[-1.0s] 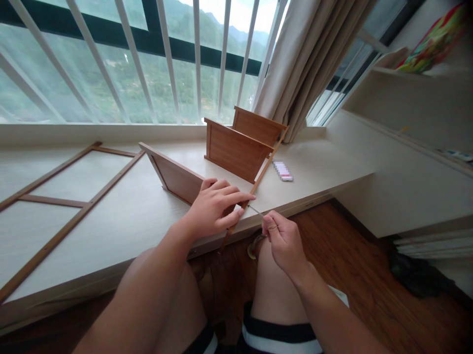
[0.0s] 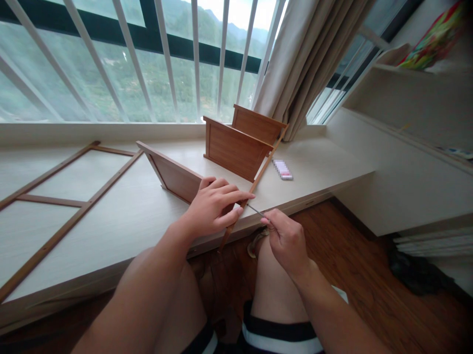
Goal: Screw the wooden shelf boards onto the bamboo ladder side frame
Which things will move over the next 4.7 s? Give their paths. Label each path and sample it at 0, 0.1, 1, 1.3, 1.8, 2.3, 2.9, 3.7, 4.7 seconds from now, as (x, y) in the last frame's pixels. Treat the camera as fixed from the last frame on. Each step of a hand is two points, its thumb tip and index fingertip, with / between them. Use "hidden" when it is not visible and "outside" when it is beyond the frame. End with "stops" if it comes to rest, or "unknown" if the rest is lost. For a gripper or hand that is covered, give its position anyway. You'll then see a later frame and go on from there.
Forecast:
right hand: (265, 220)/(261, 226) (266, 219)/(262, 225) (268, 207)/(274, 227) (266, 212)/(267, 233) (265, 217)/(266, 229) (265, 215)/(263, 221) (266, 208)/(273, 225) (264, 219)/(264, 230) (265, 213)/(264, 230)

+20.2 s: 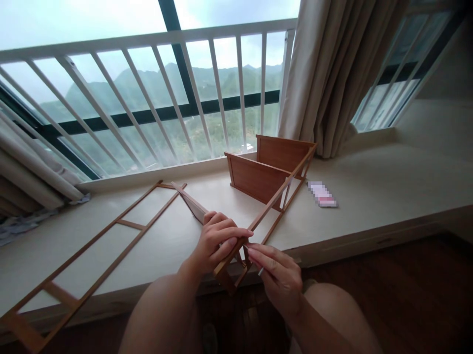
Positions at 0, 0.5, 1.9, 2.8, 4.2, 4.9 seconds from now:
silver metal hex key: (258, 264) (253, 256) (254, 260) (252, 253) (257, 255) (256, 255)
right hand: (258, 261)/(249, 253) (255, 259)/(246, 250) (250, 265)/(245, 249) (255, 266)/(247, 249) (261, 267)/(260, 266) (261, 264)/(259, 273)

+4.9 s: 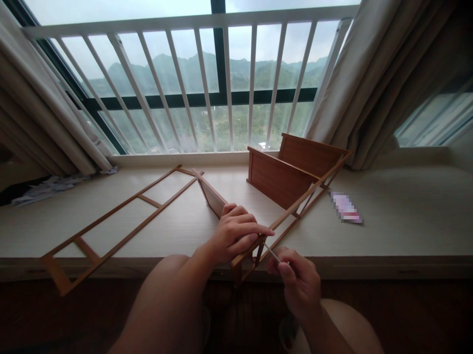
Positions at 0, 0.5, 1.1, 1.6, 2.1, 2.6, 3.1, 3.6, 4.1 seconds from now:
right hand: (280, 265)/(276, 274) (279, 265)/(277, 259) (284, 266)/(279, 266) (285, 262)/(282, 271) (283, 265)/(278, 274) (279, 264)/(281, 264) stops

